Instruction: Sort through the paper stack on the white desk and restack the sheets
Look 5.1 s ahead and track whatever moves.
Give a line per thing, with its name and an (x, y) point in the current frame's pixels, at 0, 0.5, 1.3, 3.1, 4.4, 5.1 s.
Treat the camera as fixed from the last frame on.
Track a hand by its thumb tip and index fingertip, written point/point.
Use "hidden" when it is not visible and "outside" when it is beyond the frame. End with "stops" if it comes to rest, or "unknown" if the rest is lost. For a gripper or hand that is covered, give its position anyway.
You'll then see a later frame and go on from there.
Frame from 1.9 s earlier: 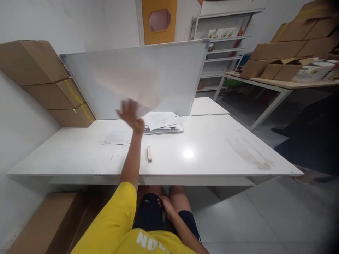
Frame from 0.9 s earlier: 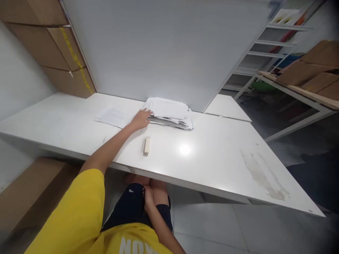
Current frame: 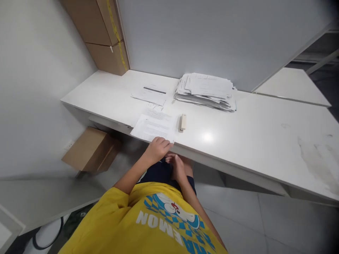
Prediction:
sheet with printed paragraphs: (155, 126) (171, 141) (173, 139) (201, 140) (211, 85) (211, 83)
left hand: (169, 147)/(172, 146) (169, 155)/(175, 153) (144, 136)/(157, 130) (190, 120)/(193, 115) (188, 125)/(189, 118) (189, 125)/(191, 119)
right hand: (175, 152)/(169, 155) (187, 149)/(187, 145) (177, 149)/(178, 147) (216, 142)/(218, 142) (230, 89)/(238, 81) (203, 96)/(204, 90)

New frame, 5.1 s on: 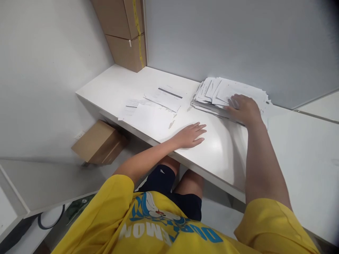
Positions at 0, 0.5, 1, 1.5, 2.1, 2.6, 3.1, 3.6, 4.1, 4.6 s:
sheet with printed paragraphs: (241, 95) (254, 89) stops
blank white sheet: (151, 120) (151, 120) (145, 123) (181, 154) (193, 161) (200, 159) (201, 151) (202, 143) (209, 134) (207, 137)
left hand: (203, 140)/(207, 132) (204, 140)/(209, 128) (149, 143)/(152, 139) (162, 143)/(158, 144) (176, 162)/(171, 159) (180, 160)/(177, 159) (185, 161)/(188, 158) (190, 151)/(196, 149) (212, 133)/(215, 122) (211, 129)/(219, 127)
right hand: (226, 108)/(229, 101) (216, 114)/(220, 108) (225, 149)/(227, 140) (227, 148)/(227, 140) (231, 146)/(228, 139) (236, 145)/(231, 137) (237, 137)/(232, 130) (233, 137)/(232, 130) (237, 136)/(228, 129) (225, 132)/(234, 124)

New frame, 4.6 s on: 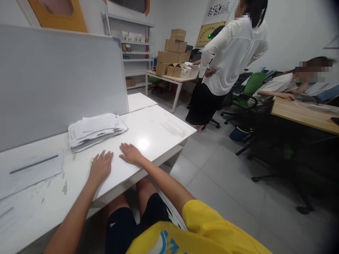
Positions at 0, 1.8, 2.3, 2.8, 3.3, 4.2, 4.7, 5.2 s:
blank white sheet: (117, 169) (101, 120) (102, 130) (106, 134) stops
printed form with thin stripe: (7, 217) (7, 217) (7, 217) (7, 217) (7, 217) (7, 217) (7, 217) outside
cream stapler: hidden (107, 167) (110, 167) (109, 167) (109, 169) (110, 165) (109, 168) (109, 176)
left hand: (110, 164)/(115, 157) (118, 173)/(121, 170) (119, 171)/(123, 169) (118, 171)/(122, 169) (117, 173)/(123, 171) (119, 171)/(124, 171) (121, 173)/(126, 177) outside/(10, 247)
right hand: (120, 157)/(120, 148) (89, 135)/(93, 134) (101, 143)/(105, 141) (101, 147)/(102, 140) (111, 137)/(107, 139) (103, 145)/(103, 137) (155, 145)/(154, 145) (148, 154)/(147, 154)

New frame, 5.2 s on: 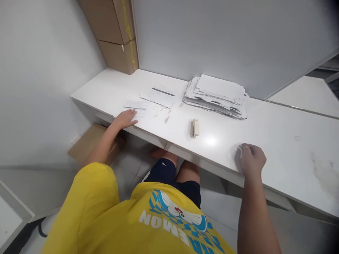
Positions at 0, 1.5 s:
printed form with thin stripe: (133, 110) (125, 112)
right hand: (246, 147)/(242, 146) (204, 187)/(199, 185)

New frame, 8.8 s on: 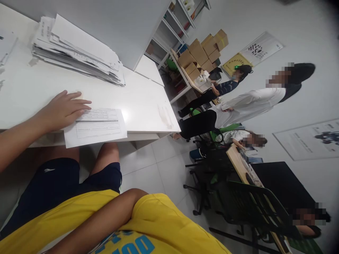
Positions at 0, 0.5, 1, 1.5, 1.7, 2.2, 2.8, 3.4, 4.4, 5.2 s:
printed form with thin stripe: (96, 126) (102, 126) (104, 123) (147, 37) outside (92, 55) (85, 54) stops
printed form with thick dark stripe: (5, 44) (5, 44) (5, 44) (5, 44) (5, 44) (5, 44) hidden (57, 162) (100, 144) (106, 139)
left hand: (85, 110)/(90, 109) (85, 115)/(89, 105) (93, 143)/(101, 133) (103, 53)/(121, 43) (75, 32)/(91, 18) (76, 66)/(90, 62) outside (89, 167)/(85, 171) (89, 156)/(95, 147) (80, 147)/(90, 140)

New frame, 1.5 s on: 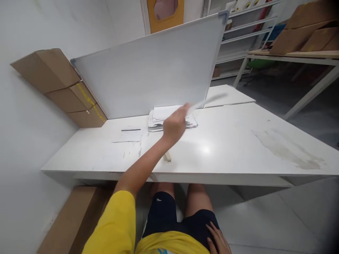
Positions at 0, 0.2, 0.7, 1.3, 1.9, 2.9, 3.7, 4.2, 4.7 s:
printed form with thin stripe: (204, 103) (174, 86) (173, 114) (170, 118) stops
printed form with thick dark stripe: (129, 135) (129, 135) (129, 135) (123, 143) (163, 194) (187, 184) (192, 180) (192, 176) (192, 169)
left hand: (179, 116)/(188, 103) (164, 109)/(169, 98) (166, 122)/(172, 115) (141, 142)/(138, 140) (185, 201)/(182, 203) (183, 190)/(186, 182) (176, 180)/(181, 174) (170, 167)/(174, 160) (169, 165)/(170, 155)
right hand: (205, 229)/(201, 222) (204, 231)/(201, 218) (204, 233)/(201, 222) (207, 241)/(209, 229) (201, 211)/(189, 208) (208, 169)/(206, 169) (209, 164)/(210, 164) (208, 161)/(208, 161) (206, 159)/(204, 159)

